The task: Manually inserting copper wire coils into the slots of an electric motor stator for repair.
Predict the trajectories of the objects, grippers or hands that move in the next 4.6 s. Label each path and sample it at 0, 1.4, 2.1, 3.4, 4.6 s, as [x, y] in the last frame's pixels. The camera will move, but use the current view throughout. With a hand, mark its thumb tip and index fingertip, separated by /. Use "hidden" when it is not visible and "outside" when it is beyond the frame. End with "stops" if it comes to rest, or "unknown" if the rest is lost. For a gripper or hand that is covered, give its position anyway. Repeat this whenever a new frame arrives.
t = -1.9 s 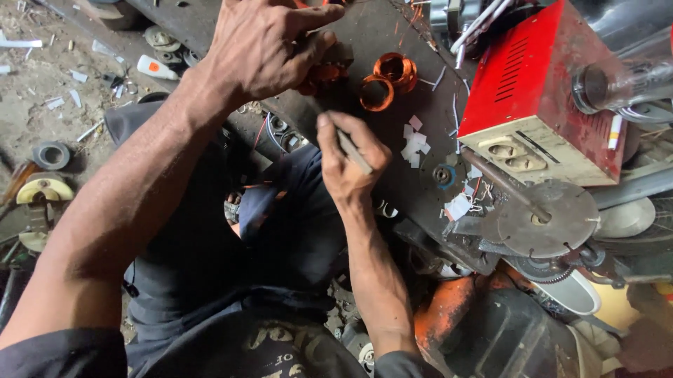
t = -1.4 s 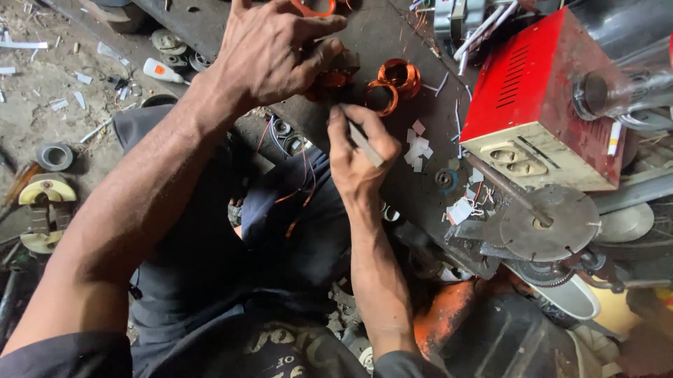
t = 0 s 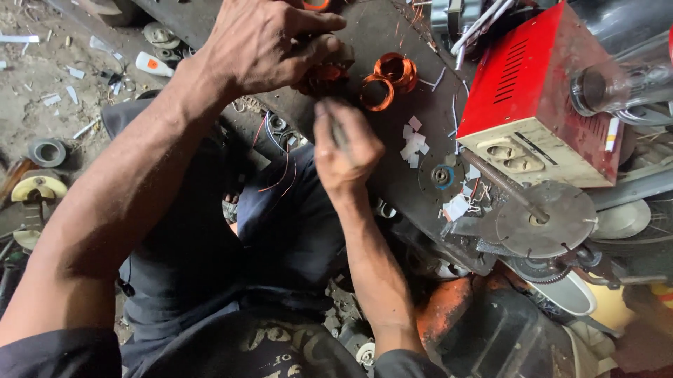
flat grey stick tool: [340, 134] [365, 137] [346, 128] [360, 131] [353, 132]
left hand: [325, 42]/[332, 22] [322, 33]/[328, 36] [324, 25]/[320, 39] [324, 40]/[305, 13] [329, 42]/[315, 10]
right hand: [323, 110]/[328, 102] [339, 106]/[344, 96] [319, 98]/[323, 91] [333, 97]/[340, 91] [324, 100]/[329, 94]

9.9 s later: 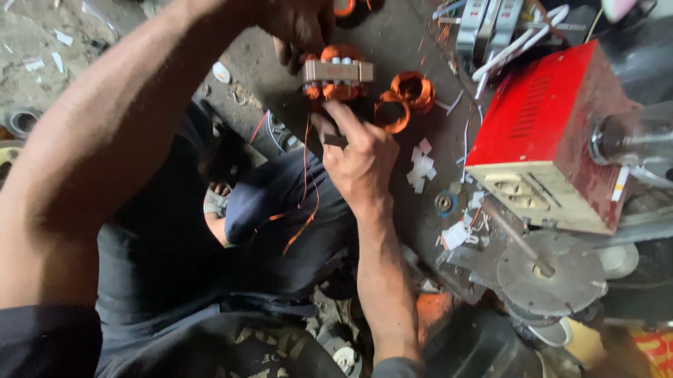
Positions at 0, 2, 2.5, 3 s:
motor stator with copper windings: [336, 73] [322, 89] stops
right hand: [327, 136]/[329, 104] [304, 281]/[308, 266] [291, 265]/[298, 260] [326, 248]/[332, 249]

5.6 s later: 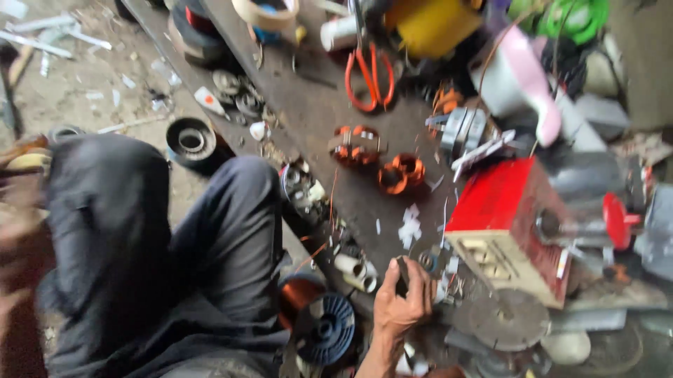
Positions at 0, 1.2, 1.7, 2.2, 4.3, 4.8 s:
flat grey stick tool: [402, 277] [402, 280] [405, 292] [408, 304] hidden hidden
orange-handled scissors: [367, 65] [367, 65] [359, 113] [347, 65] [301, 53] [301, 53]
roll of masking tape: [265, 11] outside [243, 54] stops
left hand: [69, 177]/[53, 156] outside [340, 107]/[366, 102] [301, 57]/[319, 49] [242, 292]/[222, 251] [244, 299]/[224, 263]

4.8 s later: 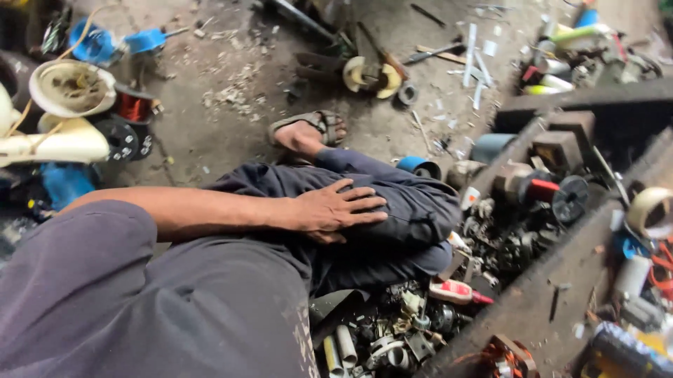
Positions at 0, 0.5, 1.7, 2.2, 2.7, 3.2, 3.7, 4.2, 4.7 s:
flat grey stick tool: hidden [377, 312] [436, 320] [426, 315] [429, 312] [432, 312] [434, 311] [421, 300] [409, 290]
small rectangular tin of drill bits and tools: hidden hidden [83, 75] [52, 113] [74, 105] [91, 118] [83, 93] [65, 68] [226, 56]
left hand: [337, 238]/[380, 215] [340, 239]/[358, 217] [107, 86]/[108, 80] [84, 126]/[66, 129] [102, 124]/[88, 118] [102, 146]/[109, 140] [101, 132]/[97, 116] [69, 100]/[75, 96] [223, 98]/[214, 105]

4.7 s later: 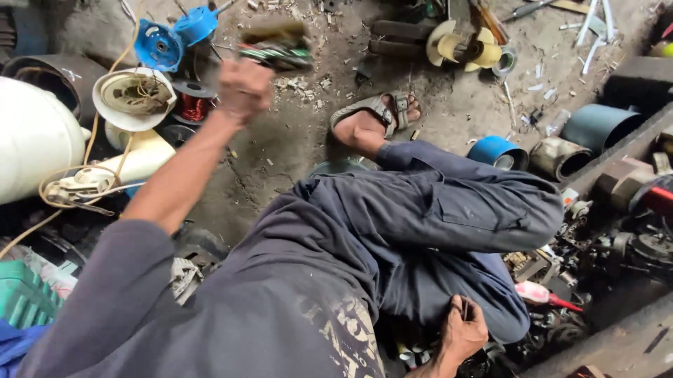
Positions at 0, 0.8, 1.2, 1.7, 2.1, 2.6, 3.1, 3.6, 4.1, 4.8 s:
flat grey stick tool: [465, 309] [460, 300] [459, 300] [458, 297] [457, 296] [453, 298] [451, 296] [450, 296] [457, 299] [452, 299]
small rectangular tin of drill bits and tools: [276, 47] [309, 65] [315, 73] stops
left hand: [268, 81]/[258, 90] [299, 79]/[292, 32] [290, 61]/[296, 35] [270, 71]/[278, 51] [304, 102]/[306, 83] [317, 61]/[314, 60] [317, 62]/[316, 60] [323, 67]/[320, 63] [299, 24]/[297, 31] [544, 20]/[538, 41]
right hand: [459, 299]/[464, 300] [454, 289]/[459, 291] [453, 291]/[456, 292] [452, 289]/[455, 290] [452, 288]/[455, 290] [448, 290]/[452, 292] [447, 287]/[450, 289] [447, 289]/[450, 290] [455, 288]/[457, 290] [449, 290]/[453, 290]

